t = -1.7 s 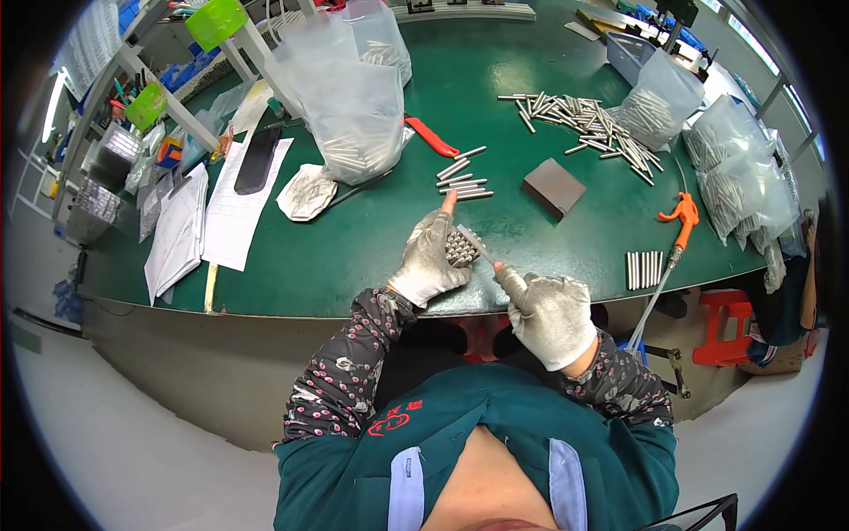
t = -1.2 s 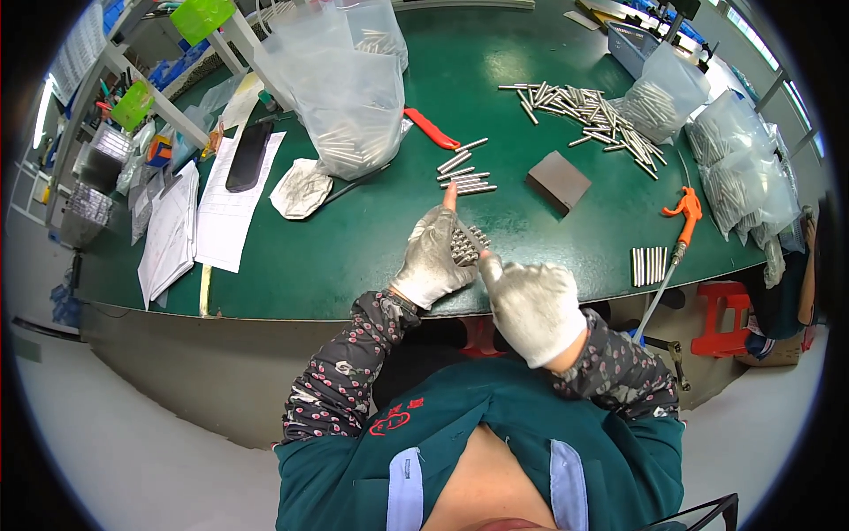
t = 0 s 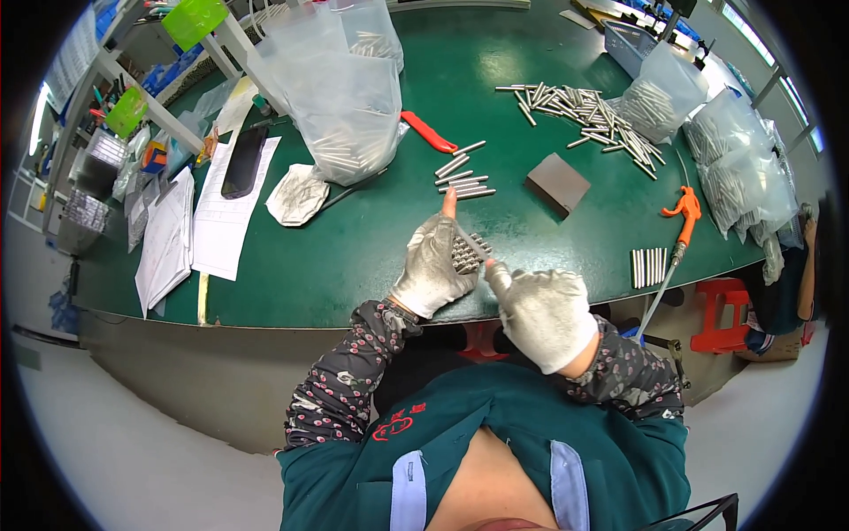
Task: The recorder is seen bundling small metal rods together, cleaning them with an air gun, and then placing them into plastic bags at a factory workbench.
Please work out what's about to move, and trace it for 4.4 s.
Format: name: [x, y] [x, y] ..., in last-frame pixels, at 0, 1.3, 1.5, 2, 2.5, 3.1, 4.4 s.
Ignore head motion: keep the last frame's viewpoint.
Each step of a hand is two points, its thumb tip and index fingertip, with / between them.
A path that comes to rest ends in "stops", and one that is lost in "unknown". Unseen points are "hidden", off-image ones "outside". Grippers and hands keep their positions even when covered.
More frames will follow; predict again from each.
bundle of small metal rods: [468, 254] [433, 255] stops
flat file with red handle: [486, 259] [528, 232] [528, 232] [528, 232] hidden hidden [541, 211]
brown sanding block: [557, 185] [557, 185] [557, 185] [547, 179] [474, 232] [501, 195] [567, 177]
left hand: [471, 269]/[445, 186] [464, 292]/[414, 194] [467, 290]/[425, 195] [454, 281]/[432, 195] [454, 276]/[449, 233] [454, 280]/[448, 246] [451, 287]/[449, 241]
right hand: [514, 297]/[498, 263] [435, 278]/[437, 233] [442, 279]/[439, 233] [539, 201]/[560, 154] [492, 254]/[477, 218] [497, 244]/[482, 211] [553, 213]/[544, 202]

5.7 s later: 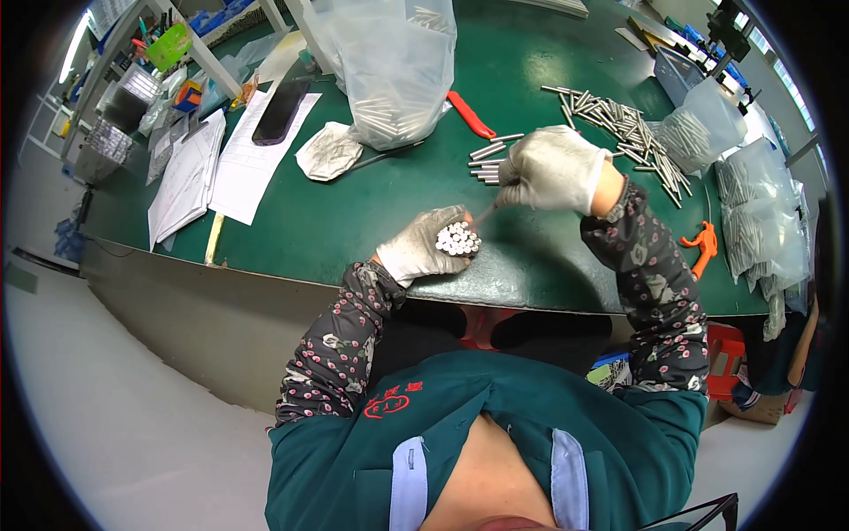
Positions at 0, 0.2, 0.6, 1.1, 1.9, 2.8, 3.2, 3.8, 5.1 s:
flat file with red handle: [496, 207] [481, 227] [499, 206] [501, 216] [495, 220] [495, 197] [470, 228] [478, 214] hidden
brown sanding block: [600, 185] [600, 185] [600, 185] [600, 185] [600, 185] [600, 185] [600, 185] [600, 185] [497, 214]
left hand: [466, 271]/[473, 234] [467, 274]/[473, 236] [467, 271]/[474, 234] [467, 271]/[475, 232] [465, 272]/[472, 231] [469, 265]/[471, 231] [469, 265]/[474, 208] [468, 267]/[472, 189] [471, 266]/[479, 201]
right hand: [501, 201]/[514, 188] [493, 228]/[504, 211] [502, 213]/[512, 196] [505, 221]/[517, 205] [502, 215]/[512, 199] [492, 204]/[504, 194] [483, 217]/[495, 205] [489, 203]/[500, 197] [506, 225]/[511, 201]

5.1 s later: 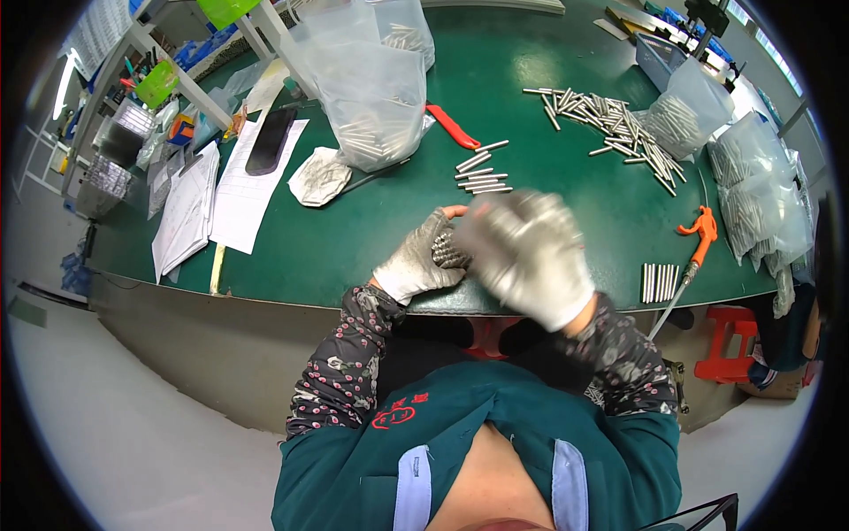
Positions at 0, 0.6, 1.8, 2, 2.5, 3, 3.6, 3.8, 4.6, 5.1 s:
bundle of small metal rods: [448, 250] [457, 250] [456, 250] [456, 249] [449, 250] [438, 253] [439, 252] [438, 252] [422, 248] [394, 232]
brown sanding block: [483, 226] [517, 183] [514, 179] [569, 185] [577, 200] stops
left hand: [466, 277]/[470, 211] [465, 281]/[460, 200] [464, 282]/[448, 190] [463, 283]/[449, 190] [458, 285]/[446, 188] [458, 294]/[432, 194] [460, 293]/[435, 195] [461, 292]/[435, 192] [438, 266]/[444, 227] [411, 233]/[389, 191]
right hand: [496, 234]/[498, 210] [487, 232]/[493, 202] [502, 203]/[508, 181] [555, 196]/[565, 177] [454, 272]/[453, 233] [444, 272]/[442, 236] [447, 271]/[444, 235] [445, 270]/[443, 234] [650, 235]/[656, 218] [697, 243]/[695, 251]

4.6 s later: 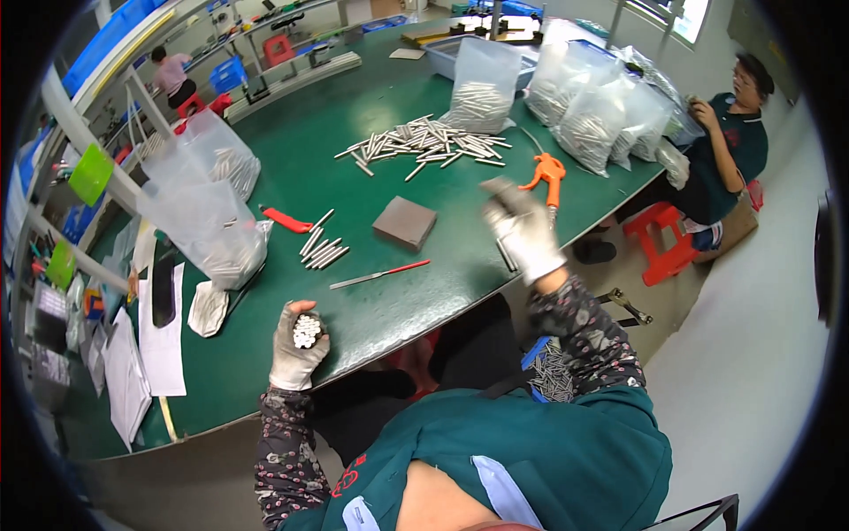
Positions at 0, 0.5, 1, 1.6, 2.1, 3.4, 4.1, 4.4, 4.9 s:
bundle of small metal rods: [306, 331] [276, 328] [376, 399] [404, 405] stops
orange air gun: [549, 173] [560, 160] [572, 323] [489, 391] [478, 373] [471, 369] [481, 371] [477, 373] [466, 377]
left hand: [328, 339]/[314, 304] [288, 322]/[259, 295] [399, 415]/[387, 378] [413, 418]/[403, 386] [412, 418]/[401, 391] [408, 419]/[401, 395] [405, 419]/[401, 401] stops
right hand: [488, 210]/[487, 193] [559, 186]/[563, 193] [568, 357]/[534, 346] [508, 405]/[497, 388] [496, 379]/[503, 360] [490, 378]/[499, 358] [501, 385]/[510, 367] [497, 385]/[504, 366] [486, 382]/[494, 364]

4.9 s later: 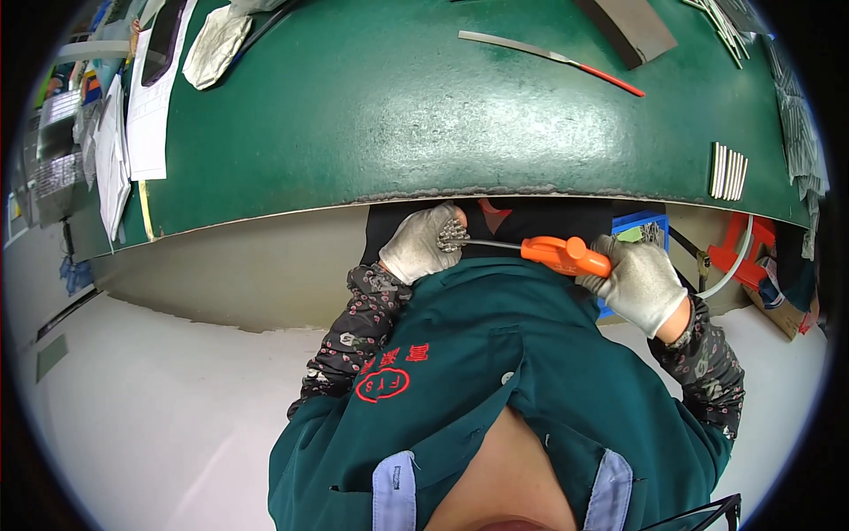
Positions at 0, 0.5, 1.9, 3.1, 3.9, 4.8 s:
bundle of small metal rods: [452, 236] [452, 236] [445, 234] [425, 229] [420, 218] [341, 128]
orange air gun: [564, 255] [561, 245] [573, 237] [698, 203] [734, 85] [781, 100]
left hand: [456, 251]/[459, 228] [457, 253]/[457, 216] [454, 249]/[455, 221] [433, 243]/[430, 222] [432, 234]/[428, 216] [396, 141]/[362, 91]
right hand: [581, 278]/[598, 257] [579, 269]/[598, 248] [587, 264]/[608, 244] [709, 231]/[693, 210] [730, 107]/[738, 103] [709, 93]/[723, 57]

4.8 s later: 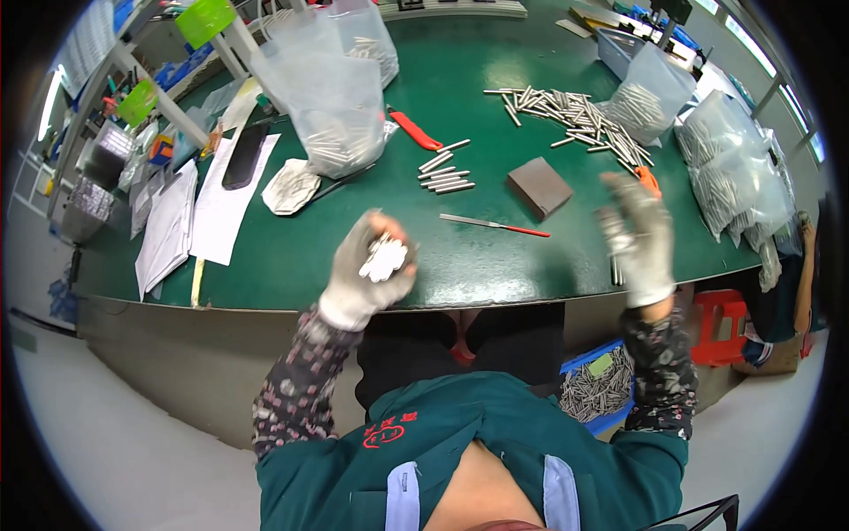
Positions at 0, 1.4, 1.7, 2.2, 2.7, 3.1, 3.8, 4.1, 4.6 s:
bundle of small metal rods: [385, 259] [416, 235] stops
flat file with red handle: [495, 224] [495, 224] [495, 224] [489, 219] [489, 217] [446, 224] [460, 200] [453, 186] [436, 203]
left hand: [415, 272]/[400, 240] [441, 262]/[402, 175] [441, 263]/[407, 177] [430, 258]/[414, 179] [430, 259]/[417, 180] [431, 258]/[421, 182] [433, 260]/[420, 180] [432, 258]/[416, 173] [435, 258]/[415, 172]
right hand: [603, 211]/[609, 182] [424, 249]/[429, 219] [428, 248]/[429, 222] [494, 218]/[496, 206] [495, 212]/[495, 208] [452, 228]/[452, 223] [464, 198]/[466, 195] [446, 190]/[458, 190] [442, 197]/[455, 194]

